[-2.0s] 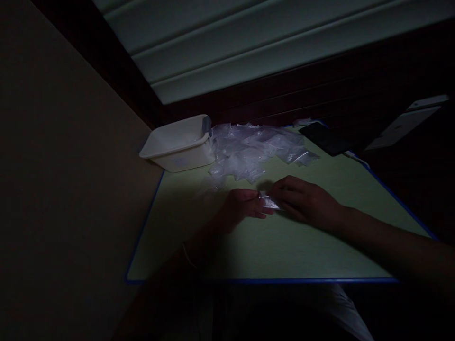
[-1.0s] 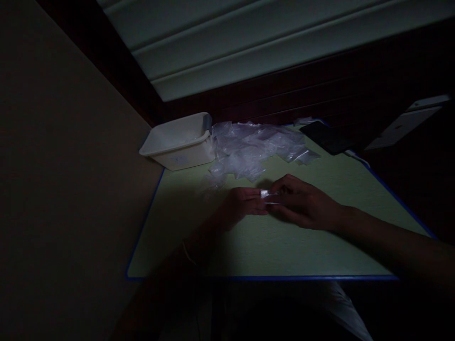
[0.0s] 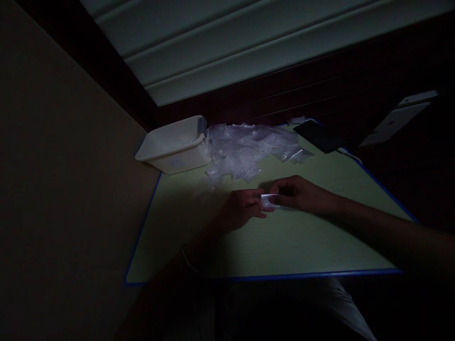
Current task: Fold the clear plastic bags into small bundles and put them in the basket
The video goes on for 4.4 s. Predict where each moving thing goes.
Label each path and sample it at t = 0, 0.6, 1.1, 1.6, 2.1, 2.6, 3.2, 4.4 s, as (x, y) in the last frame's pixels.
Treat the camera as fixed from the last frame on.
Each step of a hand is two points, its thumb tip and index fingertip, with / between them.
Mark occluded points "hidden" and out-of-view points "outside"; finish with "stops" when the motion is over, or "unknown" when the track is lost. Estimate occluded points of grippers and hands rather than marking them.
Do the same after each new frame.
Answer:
small clear plastic bag: (270, 202) (269, 198) (259, 189) (269, 199) (269, 193) (282, 210) (282, 208) (281, 218)
left hand: (267, 206)/(269, 192) (259, 191)/(264, 194) (244, 182)/(247, 185) (257, 190)/(260, 193) (256, 190)/(255, 194) (267, 203)/(267, 207) (268, 204)/(268, 207) (270, 195)/(266, 212)
right hand: (270, 200)/(272, 202) (270, 196)/(271, 205) (279, 192)/(275, 199) (271, 205)/(272, 214) (273, 197)/(273, 207) (271, 198)/(264, 200) (269, 190)/(272, 203) (268, 216)/(270, 228)

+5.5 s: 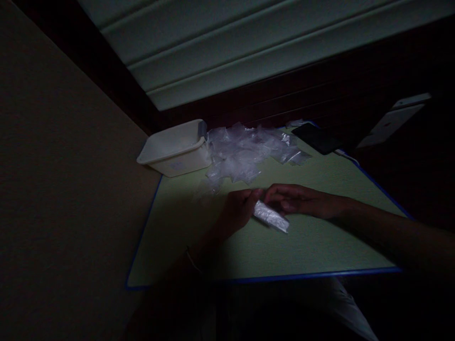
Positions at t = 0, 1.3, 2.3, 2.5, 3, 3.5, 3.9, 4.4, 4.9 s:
small clear plastic bag: (271, 216) (265, 213) (271, 221) (277, 228) (267, 216) (264, 214) (263, 213) (261, 213) (274, 229)
left hand: (260, 190)/(252, 209) (260, 187)/(249, 207) (264, 191)/(253, 211) (270, 197)/(261, 217) (262, 189)/(251, 209) (260, 188)/(249, 207) (258, 186)/(245, 205) (256, 184)/(244, 205) (267, 194)/(258, 215)
right hand: (280, 206)/(266, 203) (292, 230)/(274, 246) (296, 224)/(269, 229) (287, 222)/(261, 227) (285, 232)/(267, 240) (290, 241)/(270, 247) (292, 244)/(271, 248) (291, 244)/(271, 248) (290, 234)/(263, 231)

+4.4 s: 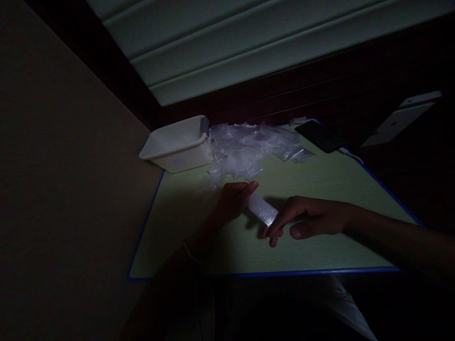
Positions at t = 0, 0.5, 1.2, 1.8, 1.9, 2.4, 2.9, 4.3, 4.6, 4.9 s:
small clear plastic bag: (262, 209) (275, 226) (265, 211) (261, 209) (260, 209) (257, 210) (268, 221) (267, 196) (269, 201) (269, 201)
left hand: (257, 181)/(245, 202) (269, 191)/(259, 212) (261, 185)/(249, 205) (256, 182)/(241, 201) (256, 181)/(241, 200) (252, 180)/(238, 199) (263, 186)/(249, 207) (264, 192)/(260, 204) (266, 197)/(263, 208) (265, 193)/(264, 197)
right hand: (292, 240)/(271, 245) (291, 231)/(263, 227) (277, 217)/(261, 229) (279, 222)/(264, 238) (279, 223)/(265, 239) (283, 229)/(269, 243) (275, 203)/(272, 217) unknown

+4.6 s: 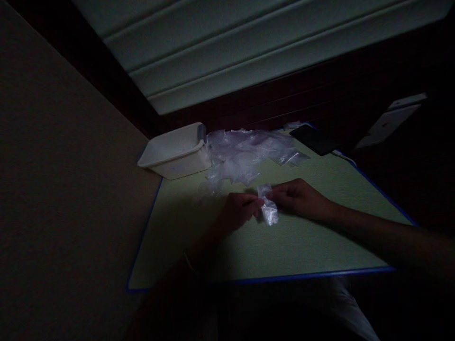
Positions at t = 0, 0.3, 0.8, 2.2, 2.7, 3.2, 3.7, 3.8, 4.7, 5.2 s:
left hand: (264, 201)/(262, 212) (263, 197)/(262, 201) (262, 197)/(262, 198) (255, 191)/(261, 190) (261, 195)/(260, 190) (263, 196)/(263, 196) stops
right hand: (268, 196)/(270, 208) (268, 196)/(276, 209) (268, 196)/(272, 207) (272, 193)/(263, 194) (269, 197)/(261, 194) (268, 196)/(266, 201) stops

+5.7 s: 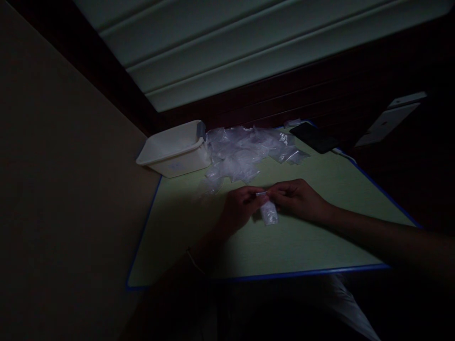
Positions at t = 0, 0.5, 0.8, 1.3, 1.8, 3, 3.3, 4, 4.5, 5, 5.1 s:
right hand: (268, 195)/(266, 202) (268, 195)/(264, 203) (267, 195)/(266, 205) (268, 191)/(267, 199) (269, 193)/(267, 192) (274, 193)/(269, 197) (275, 194)/(270, 200) (268, 195)/(267, 202) (270, 190)/(268, 195) (269, 191)/(268, 198) (269, 192)/(267, 194)

